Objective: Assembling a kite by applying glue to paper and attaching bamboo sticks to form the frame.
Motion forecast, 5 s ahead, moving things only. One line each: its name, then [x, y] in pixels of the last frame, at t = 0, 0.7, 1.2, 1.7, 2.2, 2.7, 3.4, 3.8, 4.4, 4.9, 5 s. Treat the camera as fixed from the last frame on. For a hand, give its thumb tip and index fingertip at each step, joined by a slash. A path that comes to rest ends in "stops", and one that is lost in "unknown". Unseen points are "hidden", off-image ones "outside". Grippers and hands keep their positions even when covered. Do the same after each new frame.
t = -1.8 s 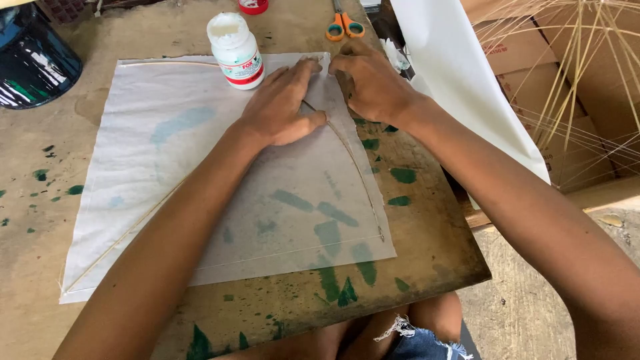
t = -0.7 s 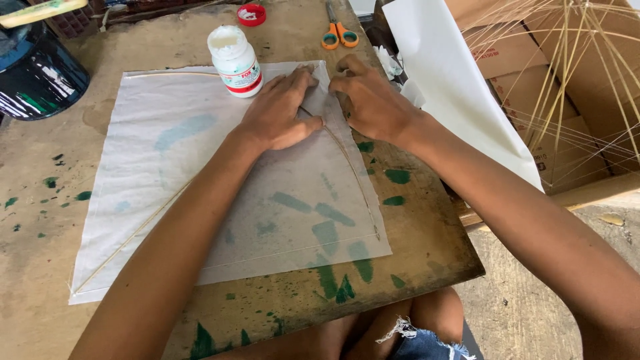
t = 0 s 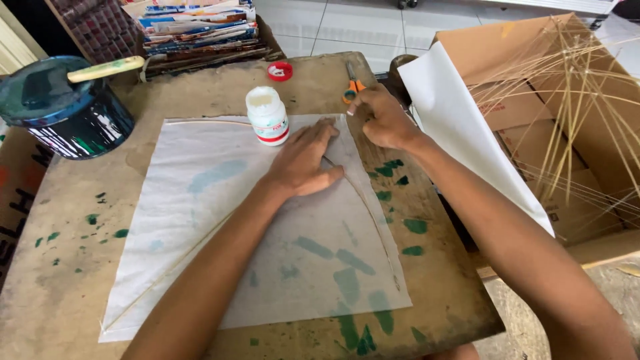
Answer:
left hand: [344, 171]/[335, 135] [340, 171]/[338, 135] [340, 171]/[339, 133] [340, 172]/[338, 133] [343, 171]/[337, 136] [344, 172]/[338, 135] [342, 173]/[337, 136] [343, 172]/[336, 135] [326, 152]/[324, 141] [273, 134]/[233, 107] [278, 139]/[234, 105]
right hand: [372, 123]/[349, 114] [372, 128]/[344, 114] [363, 125]/[341, 110] [368, 128]/[345, 111] [373, 123]/[347, 119] [382, 136]/[350, 143] [375, 147]/[352, 143] [377, 149]/[355, 146] [367, 125]/[352, 113] [260, 131]/[259, 98] [257, 135]/[255, 104]

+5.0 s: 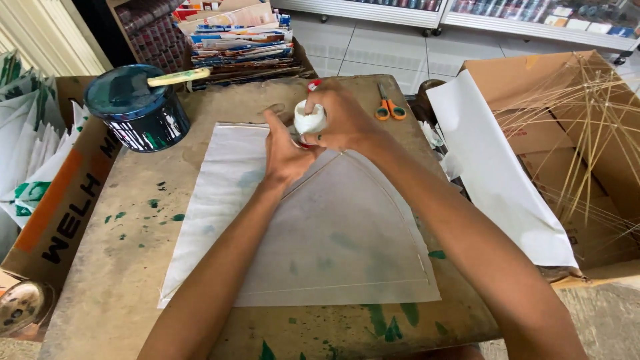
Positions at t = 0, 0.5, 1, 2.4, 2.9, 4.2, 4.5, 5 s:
left hand: [325, 143]/[290, 112] [323, 146]/[289, 114] [323, 145]/[288, 115] [382, 175]/[383, 153] stops
right hand: [306, 139]/[308, 112] [305, 147]/[312, 128] [307, 144]/[311, 122] [404, 170]/[393, 155] [401, 168]/[390, 156] [408, 172]/[391, 164] [411, 176]/[393, 170] [418, 186]/[398, 178]

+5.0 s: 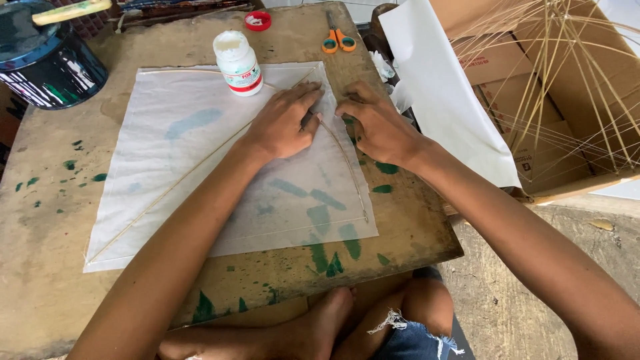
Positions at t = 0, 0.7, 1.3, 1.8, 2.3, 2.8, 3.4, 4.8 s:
left hand: [319, 115]/[322, 92] [322, 114]/[323, 92] [319, 116]/[322, 93] [319, 116]/[322, 94] [318, 114]/[324, 91] [265, 96]/[253, 80] [249, 82]/[208, 58] [325, 117]/[332, 112]
right hand: [358, 122]/[337, 115] [362, 134]/[339, 127] [368, 145]/[343, 135] [369, 152]/[343, 143] [385, 127]/[359, 124] [282, 63]/[274, 32] [233, 88]/[232, 53] [371, 137]/[347, 121]

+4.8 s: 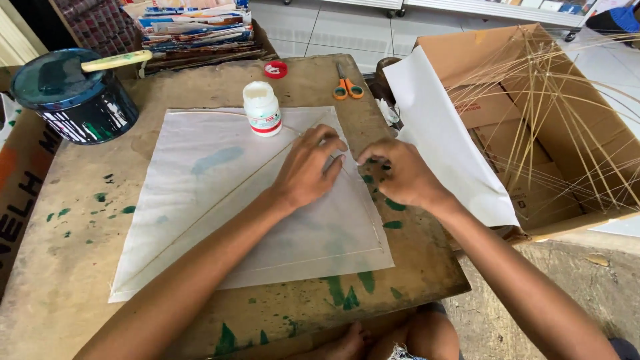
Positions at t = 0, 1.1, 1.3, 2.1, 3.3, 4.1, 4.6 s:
left hand: [339, 157]/[345, 152] [347, 168]/[346, 167] stops
right hand: [382, 176]/[360, 161] [380, 184]/[360, 179] [379, 186]/[358, 178] [387, 197]/[357, 178] [388, 215]/[363, 203] [384, 200]/[358, 182] [385, 206]/[359, 192]

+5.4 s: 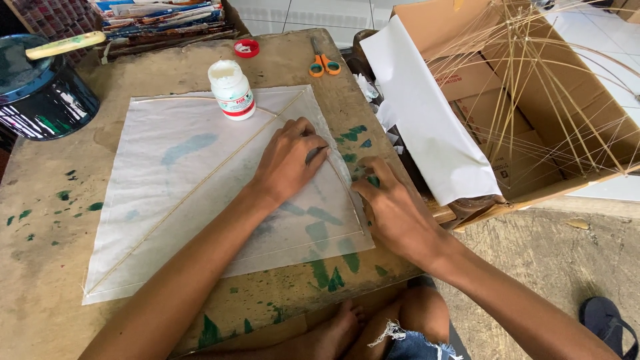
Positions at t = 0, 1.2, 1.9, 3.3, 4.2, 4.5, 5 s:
white glue jar with red label: [232, 90] [224, 88] [219, 89] [227, 97] stops
left hand: [326, 151]/[323, 151] [248, 113]/[210, 88] [239, 103]/[209, 86] [319, 196]/[326, 170] [337, 240]/[348, 203] stops
right hand: [384, 203]/[352, 194] [220, 104]/[225, 76] [216, 114]/[217, 86] [332, 157]/[329, 132] [377, 207]/[357, 179] [361, 216]/[356, 181] [358, 218]/[354, 188]

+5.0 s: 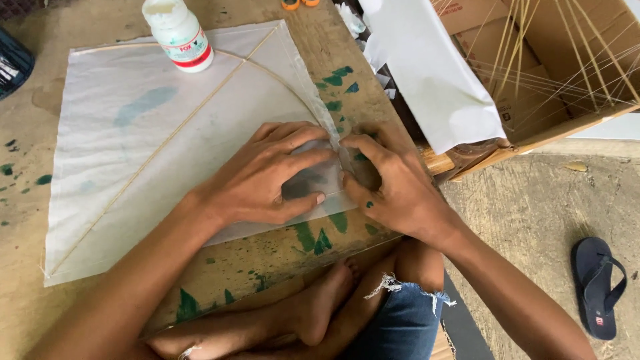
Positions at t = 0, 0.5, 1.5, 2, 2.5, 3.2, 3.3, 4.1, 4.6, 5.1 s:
left hand: [318, 198]/[337, 160] [316, 194]/[327, 155] [316, 192]/[333, 150] [317, 193]/[333, 149] [318, 195]/[335, 150] [322, 193]/[321, 157] [320, 195]/[318, 158] [308, 178]/[307, 136] [196, 52]/[138, 46] [191, 57]/[156, 37]
right hand: [345, 174]/[338, 140] [350, 180]/[336, 145] [345, 181]/[340, 154] [344, 195]/[345, 165] [345, 200]/[347, 176] [327, 191]/[333, 142] [329, 193]/[335, 144] [347, 133]/[348, 106] [180, 51]/outside [178, 63]/[191, 43]

